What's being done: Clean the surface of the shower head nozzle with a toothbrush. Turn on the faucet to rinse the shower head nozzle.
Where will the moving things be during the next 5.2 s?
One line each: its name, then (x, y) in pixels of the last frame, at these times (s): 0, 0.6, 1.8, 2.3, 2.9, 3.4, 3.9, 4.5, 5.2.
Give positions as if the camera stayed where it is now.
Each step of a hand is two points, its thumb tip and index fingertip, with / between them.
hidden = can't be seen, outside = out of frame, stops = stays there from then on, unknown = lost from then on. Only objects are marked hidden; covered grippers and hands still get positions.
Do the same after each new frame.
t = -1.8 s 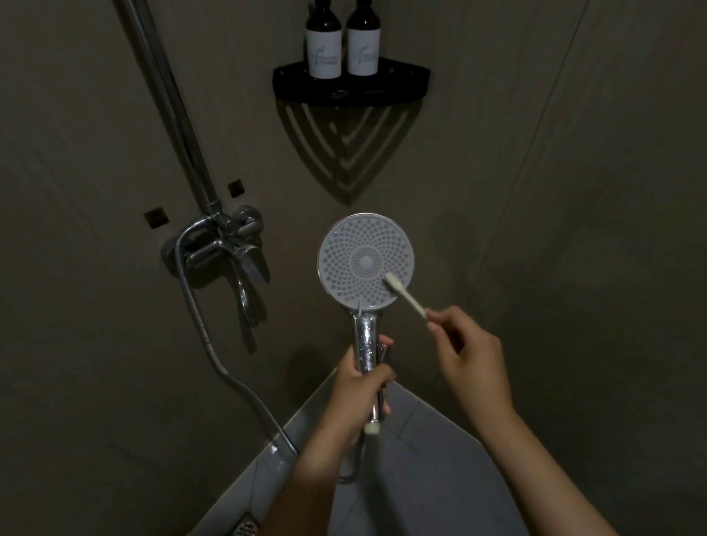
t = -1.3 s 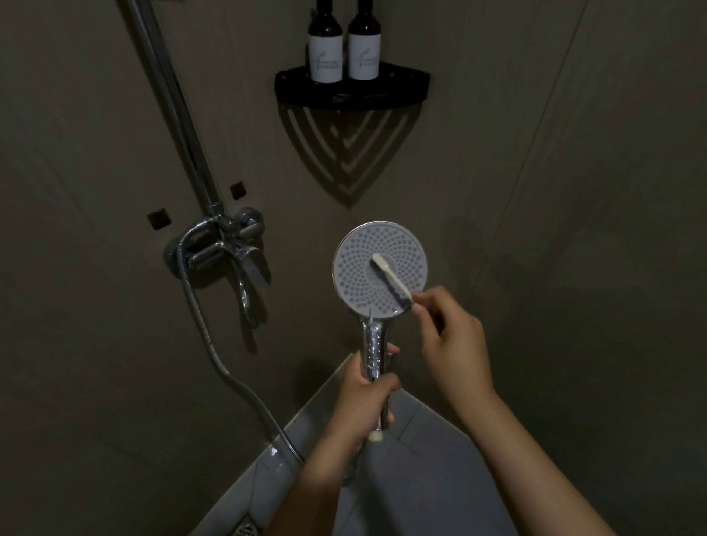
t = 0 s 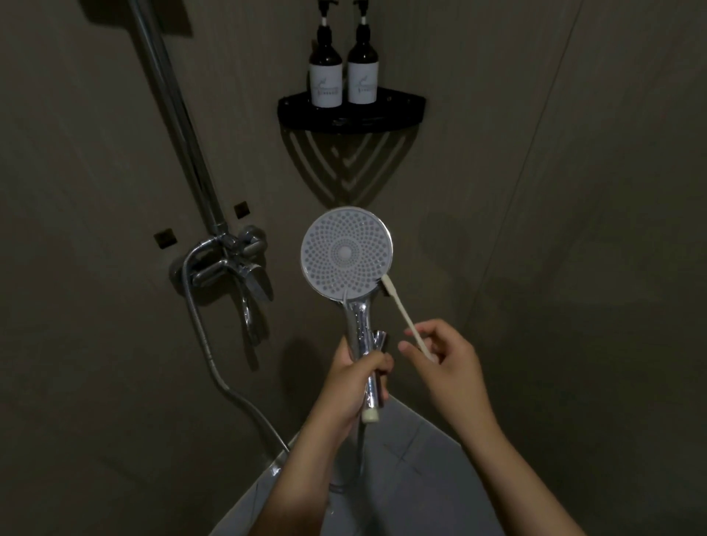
round chrome shower head: (348, 267) (344, 246) (280, 383) (268, 398) (270, 373) (269, 365) (267, 364) (266, 369) (272, 371)
cream toothbrush with dark bristles: (410, 323) (408, 305) (311, 356) (298, 338) (294, 300) (294, 299) (297, 300) (298, 301) (301, 311)
flexible metal shower hose: (256, 411) (257, 401) (244, 420) (233, 406) (231, 388) (227, 393) (229, 389) (227, 393) (224, 394)
left hand: (392, 363)/(382, 342) (394, 337)/(383, 317) (323, 437)/(320, 434) (303, 436)/(299, 433) (303, 407)/(302, 405) (303, 398)/(301, 396) (300, 397)/(299, 395) (296, 408)/(287, 404) (296, 416)/(282, 403)
right hand: (400, 346)/(404, 341) (393, 328)/(395, 326) (302, 367)/(302, 380) (290, 348)/(282, 356) (281, 304)/(271, 309) (279, 302)/(276, 310) (286, 300)/(282, 310) (288, 302)/(282, 310) (292, 312)/(281, 319)

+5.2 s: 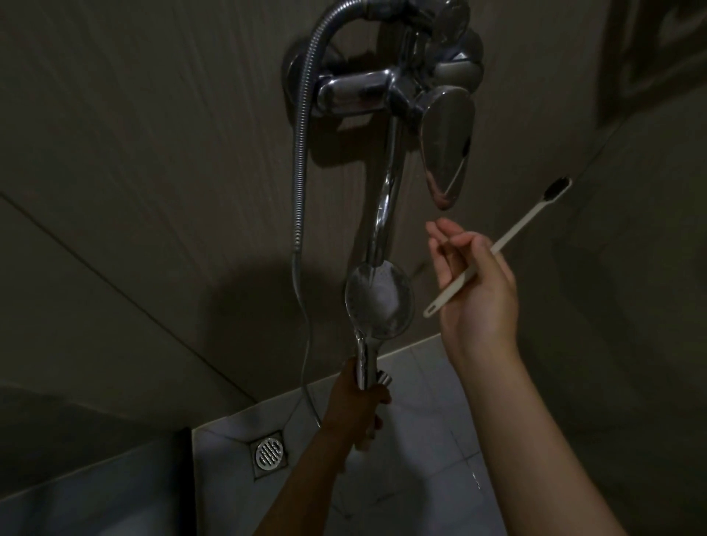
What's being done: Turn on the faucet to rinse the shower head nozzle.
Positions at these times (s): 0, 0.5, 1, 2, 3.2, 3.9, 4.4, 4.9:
round chrome shower head: (378, 309) (384, 314) (369, 312) (359, 312) (382, 326) (387, 317) (413, 310) (411, 300)
cream toothbrush with dark bristles: (498, 246) (506, 286) (507, 307) (511, 318) (511, 326) (523, 288) (562, 228) (500, 222)
flexible metal shower hose: (304, 309) (304, 310) (294, 314) (300, 323) (305, 328) (306, 320) (303, 324) (298, 315)
left hand: (387, 394)/(374, 361) (388, 397)/(379, 361) (381, 387)/(372, 371) (376, 390)/(367, 375) (390, 412)/(383, 388) (397, 400)/(390, 382) (421, 408)/(413, 379) (418, 396)/(413, 369)
right hand: (471, 239)/(452, 243) (482, 277)/(465, 278) (478, 298)/(466, 299) (482, 308)/(467, 310) (484, 316)/(469, 318) (491, 278)/(473, 285) (515, 217)/(497, 219) (467, 210)/(444, 216)

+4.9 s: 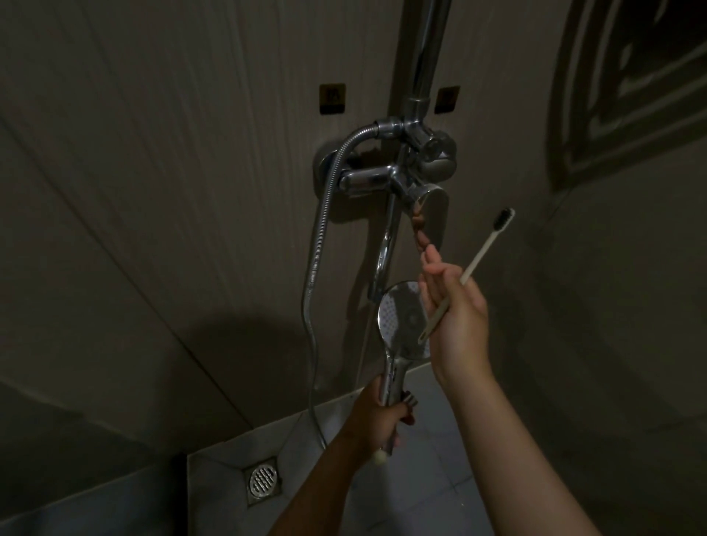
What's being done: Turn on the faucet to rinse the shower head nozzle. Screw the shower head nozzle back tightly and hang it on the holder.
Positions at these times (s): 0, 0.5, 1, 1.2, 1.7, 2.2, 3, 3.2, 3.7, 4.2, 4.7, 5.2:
round chrome shower head: (403, 329) (404, 331) (450, 321) (491, 306) outside hidden hidden hidden hidden hidden hidden hidden
cream toothbrush with dark bristles: (465, 276) (459, 271) (534, 293) (596, 288) outside hidden hidden hidden hidden hidden hidden outside
flexible metal shower hose: (312, 340) (317, 341) (329, 353) (336, 356) (374, 331) outside outside outside outside outside outside outside
left hand: (409, 408)/(405, 387) (413, 410)/(413, 391) (454, 417)/(450, 390) (491, 414)/(484, 381) (692, 338)/(657, 300) outside unknown
right hand: (444, 266)/(427, 271) (437, 261)/(424, 268) (502, 282)/(489, 282) (563, 273)/(549, 275) outside unknown

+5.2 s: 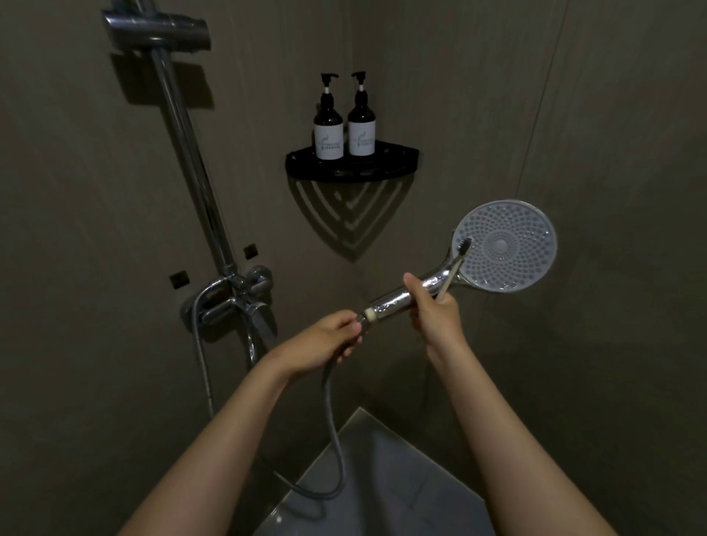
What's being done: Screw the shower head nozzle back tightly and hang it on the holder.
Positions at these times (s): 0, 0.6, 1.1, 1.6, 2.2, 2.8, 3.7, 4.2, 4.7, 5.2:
round chrome shower head: (493, 252) (486, 286) (482, 294) (486, 299) (491, 297) (492, 299) (500, 292) (499, 292) (496, 288) (485, 277)
cream toothbrush with dark bristles: (443, 292) (442, 320) (437, 328) (441, 332) (445, 332) (445, 332) (452, 328) (448, 326) stops
left hand: (361, 324)/(365, 334) (372, 345)/(363, 335) (376, 349)/(362, 342) (379, 346)/(368, 341) (378, 345)/(370, 351) (379, 354)/(369, 340) (388, 345)/(376, 336) (379, 361)/(370, 352) (390, 350)/(378, 356) (388, 351)/(390, 377)
right hand: (404, 274)/(420, 289) (406, 301)/(414, 312) (403, 310)/(412, 324) (408, 313)/(418, 328) (412, 312)/(421, 324) (414, 312)/(420, 324) (419, 308)/(422, 320) (419, 308)/(420, 318) (422, 308)/(423, 318) (413, 309)/(417, 321)

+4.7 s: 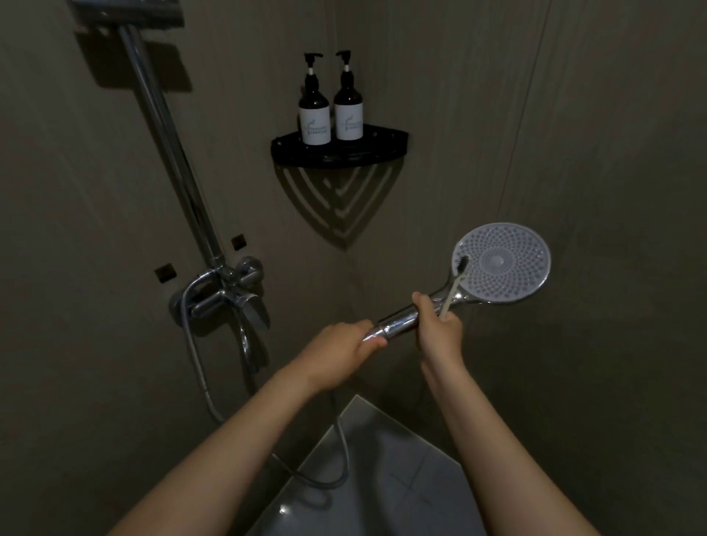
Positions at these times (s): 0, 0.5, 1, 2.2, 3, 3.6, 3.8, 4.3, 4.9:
round chrome shower head: (489, 270) (478, 259) (468, 259) (450, 261) (382, 256) (380, 257) (378, 253) stops
cream toothbrush with dark bristles: (445, 309) (441, 306) (435, 309) (424, 316) (366, 310) (363, 307) (362, 303) stops
flexible metal shower hose: (291, 470) (290, 475) (288, 472) (293, 489) (258, 481) (232, 448) (233, 438) (245, 435) (242, 436)
left hand: (384, 336)/(372, 342) (382, 338)/(385, 363) (375, 339)/(387, 368) (388, 367)/(378, 380) (333, 338)/(342, 345) (217, 268)/(238, 273) (233, 263)/(248, 263) (238, 264)/(240, 264) (237, 270)/(243, 269)
right hand: (416, 293)/(417, 304) (407, 294)/(411, 306) (401, 299)/(405, 312) (397, 308)/(403, 323) (337, 308)/(346, 322) (334, 305)/(340, 317) (333, 299)/(342, 312) stops

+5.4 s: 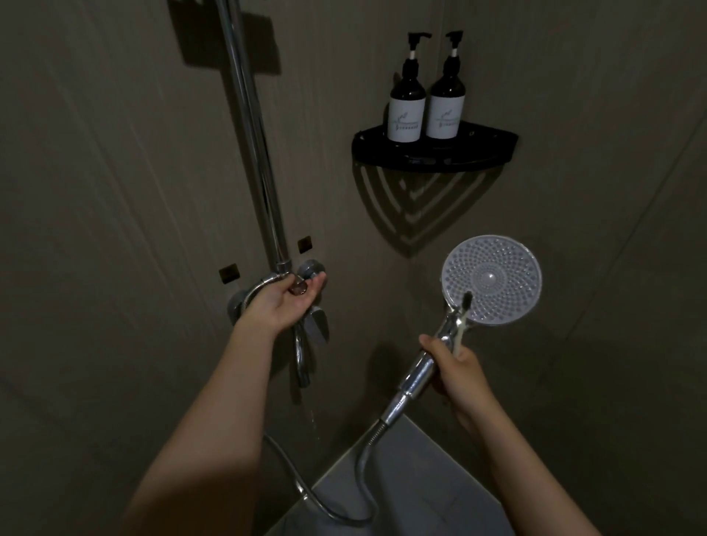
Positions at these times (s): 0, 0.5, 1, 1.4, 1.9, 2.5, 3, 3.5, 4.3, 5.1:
round chrome shower head: (483, 291) (496, 297) (491, 300) (497, 303) (497, 305) (506, 311) (527, 329) (520, 327) (553, 347) (575, 358)
cream toothbrush with dark bristles: (457, 346) (467, 352) (463, 354) (468, 354) (464, 356) (471, 361) (487, 374) (513, 386) (546, 404) (567, 417)
flexible metal shower hose: (308, 494) (306, 505) (304, 495) (300, 502) (301, 499) (302, 509) (313, 500) (327, 505) (325, 515) (334, 504)
left hand: (300, 275)/(315, 272) (309, 283)/(322, 285) (295, 276)/(316, 276) (296, 281)/(308, 269) (298, 280)/(306, 282) (287, 287)/(305, 291) (309, 314)/(316, 324) (319, 322)/(316, 323) (314, 318)/(315, 319) (311, 321)/(309, 320)
right hand: (420, 336)/(432, 353) (429, 340)/(439, 358) (424, 341)/(433, 359) (430, 342)/(438, 360) (429, 342)/(437, 358) (436, 345)/(444, 362) (454, 358)/(462, 377) (489, 382)/(497, 396) (515, 400)/(522, 420) (535, 411)/(543, 430)

